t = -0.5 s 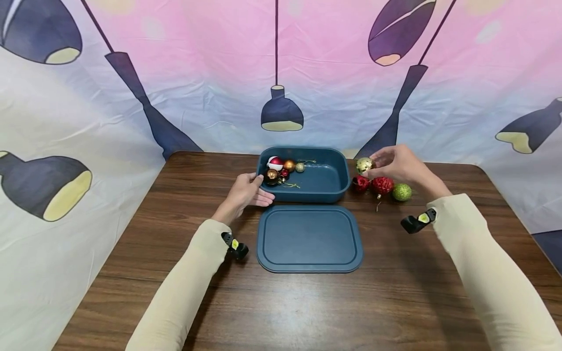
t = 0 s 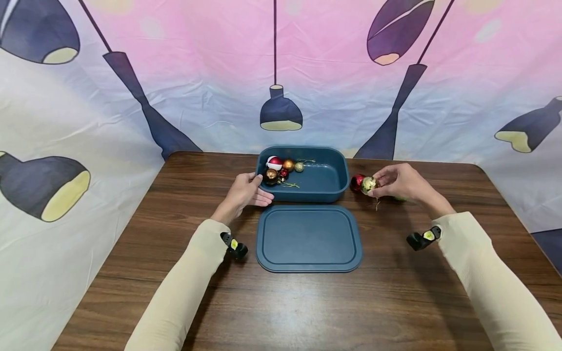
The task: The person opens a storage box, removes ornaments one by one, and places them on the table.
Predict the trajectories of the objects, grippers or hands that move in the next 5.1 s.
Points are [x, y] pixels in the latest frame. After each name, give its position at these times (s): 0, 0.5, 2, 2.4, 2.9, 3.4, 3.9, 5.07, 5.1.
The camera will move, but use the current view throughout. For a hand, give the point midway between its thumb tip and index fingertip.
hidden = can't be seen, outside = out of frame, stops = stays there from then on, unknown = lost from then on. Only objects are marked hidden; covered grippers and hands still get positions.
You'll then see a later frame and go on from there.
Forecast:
large shiny gold ball ornament: [368, 185] [365, 200] stops
small gold glitter ball ornament: [299, 167] [299, 167] [299, 167] [299, 167] [299, 167] [299, 166] [300, 164] [321, 153] [322, 153]
right hand: [365, 186] [362, 202] [331, 168] [303, 170] [293, 167] [291, 164] [292, 164] [314, 154] [316, 154]

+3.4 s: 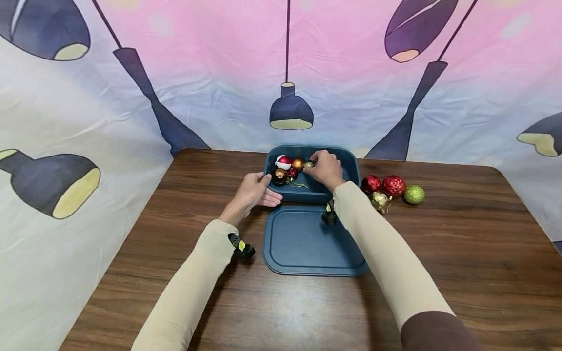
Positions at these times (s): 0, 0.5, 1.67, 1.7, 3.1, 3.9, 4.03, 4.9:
small gold glitter ball ornament: [309, 166] [310, 164] [333, 154] [334, 154] [402, 203] [398, 209] stops
right hand: [300, 164] [302, 163] [325, 154] [327, 154] [396, 203] [392, 209] [392, 210] [373, 190]

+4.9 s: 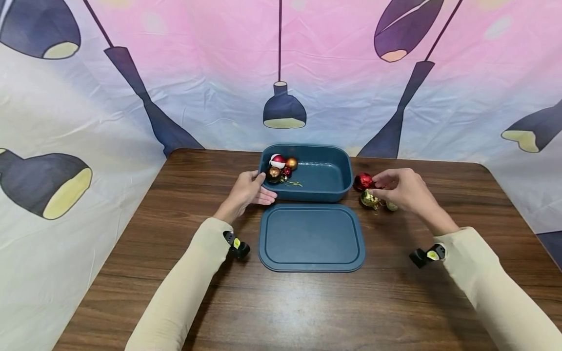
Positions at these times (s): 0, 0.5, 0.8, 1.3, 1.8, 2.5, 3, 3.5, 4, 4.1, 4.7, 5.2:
small red ball ornament: [286, 172] [286, 172] [286, 172] [286, 172] [286, 172] [286, 172] [293, 169] [305, 161] [325, 158] [331, 158] [369, 169] [400, 188]
right hand: [365, 187] [320, 177] [298, 175] [283, 173] [279, 172] [278, 174] [287, 170] [297, 162] [317, 158] [323, 159] [363, 169] [393, 187]

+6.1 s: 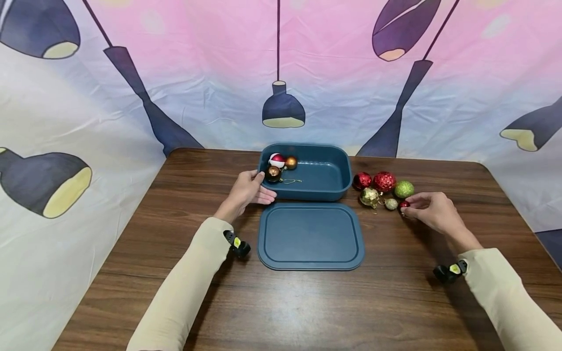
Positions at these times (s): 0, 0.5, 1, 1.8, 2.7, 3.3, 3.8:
right hand: [398, 206] [399, 204] [385, 190] [314, 178] [265, 171] [263, 172] [271, 165]

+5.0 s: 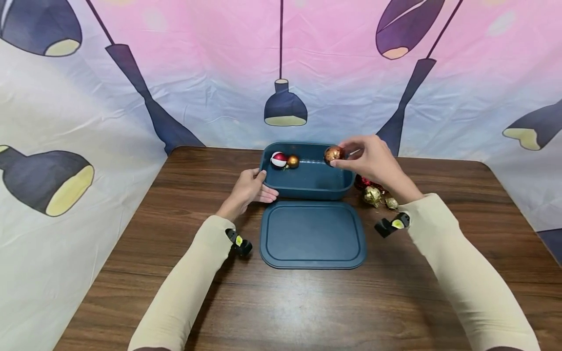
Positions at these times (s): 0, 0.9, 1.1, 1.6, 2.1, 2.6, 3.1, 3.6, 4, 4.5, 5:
large bronze ball ornament: [334, 155] [413, 176] [422, 185] [429, 198] stops
right hand: [329, 155] [407, 175] [417, 183] [425, 196] [420, 200] [426, 195] [403, 184] [350, 177] [313, 173] [293, 164] [285, 160]

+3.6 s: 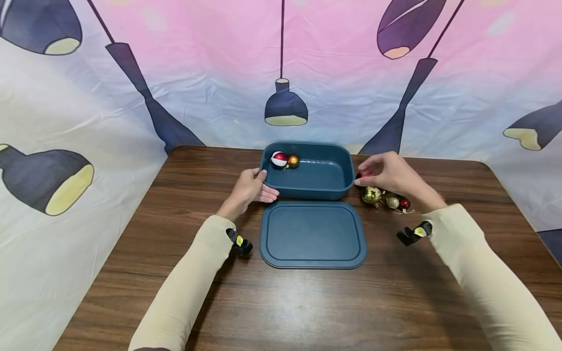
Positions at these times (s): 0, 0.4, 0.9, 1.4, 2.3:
right hand: [351, 177] [314, 173] [294, 164] [286, 159] [289, 157]

